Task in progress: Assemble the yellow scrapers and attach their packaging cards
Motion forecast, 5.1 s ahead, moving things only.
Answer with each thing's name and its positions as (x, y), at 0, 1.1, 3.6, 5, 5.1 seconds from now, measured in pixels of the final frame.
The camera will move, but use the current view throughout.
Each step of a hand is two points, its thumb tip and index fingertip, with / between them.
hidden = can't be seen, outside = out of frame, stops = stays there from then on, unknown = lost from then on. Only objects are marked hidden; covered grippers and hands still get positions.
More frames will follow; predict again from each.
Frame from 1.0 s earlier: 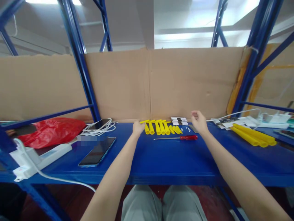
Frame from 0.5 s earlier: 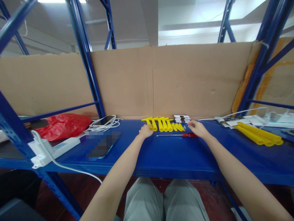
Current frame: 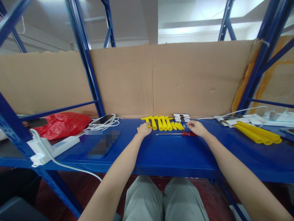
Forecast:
yellow T-shaped scraper handle: (147, 122) (143, 117) (161, 128) stops
metal scraper blade: hidden hidden (196, 124) (170, 125) (170, 125)
left hand: (151, 127)/(151, 125) (145, 123)/(143, 120) (161, 132)/(163, 125) (163, 132)/(168, 126) (163, 132)/(168, 126)
right hand: (189, 126)/(186, 126) (189, 126)/(186, 127) (196, 123)/(199, 125) (172, 129)/(176, 130) (171, 129)/(175, 131)

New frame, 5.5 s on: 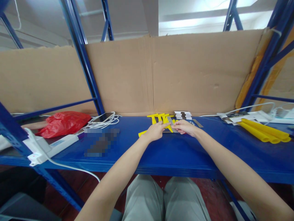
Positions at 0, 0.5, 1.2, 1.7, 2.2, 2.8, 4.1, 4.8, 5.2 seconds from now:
metal scraper blade: (171, 123) (178, 129) (176, 129) (171, 126) stops
small yellow clamp plate: (183, 124) (183, 124) (183, 124) (183, 124) (183, 124) (183, 124) (186, 116) (188, 121) (187, 123)
left hand: (163, 129)/(170, 123) (169, 131)/(176, 125) (168, 130)/(173, 125) (164, 128)/(168, 124) stops
right hand: (170, 128)/(175, 128) (170, 121)/(174, 124) (172, 118)/(174, 123) (186, 118)/(183, 119) (188, 123)/(187, 122) (184, 126)/(185, 129) (190, 116)/(190, 118) (190, 114)/(188, 114) (188, 117)/(188, 118)

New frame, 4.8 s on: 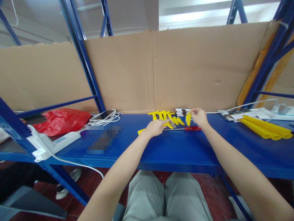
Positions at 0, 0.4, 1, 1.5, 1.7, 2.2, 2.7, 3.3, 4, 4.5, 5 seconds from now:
small yellow clamp plate: (188, 118) (188, 120) (187, 118) (171, 115) (171, 115) (168, 118) (168, 119) (168, 119) (169, 120) (170, 121) (170, 123)
right hand: (191, 111)/(189, 111) (189, 115)/(188, 115) (187, 116)/(186, 114) (172, 115)/(172, 111) (172, 117)/(173, 113) (171, 120)/(170, 116) (170, 120)/(169, 117) (171, 119)/(167, 118) (173, 120)/(167, 116) (171, 120)/(167, 117) (172, 120)/(171, 122)

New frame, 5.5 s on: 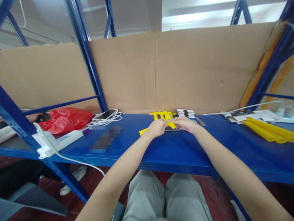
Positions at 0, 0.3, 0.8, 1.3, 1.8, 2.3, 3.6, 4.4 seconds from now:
metal scraper blade: (174, 122) (173, 122) (172, 121) (173, 122) (174, 124) (176, 126) (177, 128) (179, 131)
small yellow clamp plate: (172, 123) (171, 123) (171, 123) (171, 124) (172, 125) (174, 128) (175, 130) (176, 130)
left hand: (166, 126)/(170, 120) (165, 125)/(169, 119) (165, 126)/(169, 120) (166, 127)/(169, 121) (166, 127)/(170, 121) (169, 128)/(173, 124) (170, 130)/(174, 125) (171, 131)/(175, 126)
right hand: (171, 123)/(173, 123) (171, 124)/(171, 124) (171, 125)/(172, 126) (177, 122)/(177, 124) (194, 123)/(188, 121) (189, 123)/(187, 124) (185, 121)/(184, 122) (175, 122)/(175, 124)

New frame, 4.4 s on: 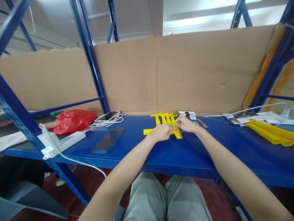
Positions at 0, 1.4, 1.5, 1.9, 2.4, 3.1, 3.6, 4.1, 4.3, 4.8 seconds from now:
yellow T-shaped scraper handle: (172, 131) (172, 131) (172, 131) (172, 132) (170, 128) (148, 130) (154, 116) (149, 130) (148, 131) (148, 132)
metal scraper blade: (181, 133) (181, 134) (181, 134) (181, 134) (177, 127) (172, 116) (162, 114) (151, 111) (152, 114) (153, 115)
small yellow clamp plate: (178, 132) (178, 133) (178, 133) (178, 133) (175, 127) (169, 118) (155, 113) (151, 113) (151, 116) (152, 117)
red-handled screwdriver: (189, 132) (189, 132) (189, 132) (189, 132) (189, 132) (189, 132) (189, 131) (186, 131) (185, 129) (187, 120)
left hand: (172, 132)/(177, 128) (172, 133)/(177, 129) (172, 133)/(177, 129) (173, 133)/(177, 129) (170, 129)/(173, 124) (164, 122)/(166, 116) (156, 117)/(156, 117) (155, 117)/(154, 117) (155, 120)/(155, 119) (157, 122)/(155, 121)
right hand: (177, 124)/(177, 126) (176, 124)/(176, 126) (176, 124)/(176, 126) (177, 125)/(176, 126) (176, 125)/(176, 126) (181, 121)/(182, 124) (193, 134)/(192, 133) (189, 133)/(187, 132) (187, 131)/(188, 130) (189, 123)/(189, 122)

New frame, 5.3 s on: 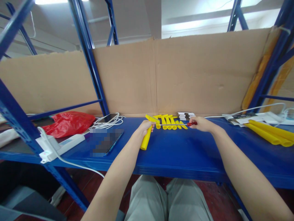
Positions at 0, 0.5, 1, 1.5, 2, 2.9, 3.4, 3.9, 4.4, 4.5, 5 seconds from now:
yellow T-shaped scraper handle: (148, 134) (149, 134) (151, 134) (151, 135) (152, 136) (155, 136) stops
metal scraper blade: (152, 117) (154, 116) (156, 116) (158, 118) (161, 120) (162, 118) stops
small yellow clamp plate: (152, 118) (154, 118) (156, 118) (158, 120) (160, 122) (161, 120) stops
red-handled screwdriver: (187, 125) (190, 131) stops
left hand: (156, 124)/(155, 123) (157, 122)/(156, 122) (158, 122)/(158, 122) (160, 125)/(160, 125) (160, 128)/(161, 127) (163, 127)/(164, 126) (164, 127)/(165, 125) stops
right hand: (191, 127)/(190, 126) (192, 130)/(193, 132) (199, 126)/(197, 127) (198, 127)/(197, 128) (196, 125)/(196, 127) (167, 120)/(167, 123) (167, 121)/(168, 122) (167, 120)/(169, 122) (168, 121)/(169, 123) (168, 121)/(170, 123) (167, 120)/(167, 121)

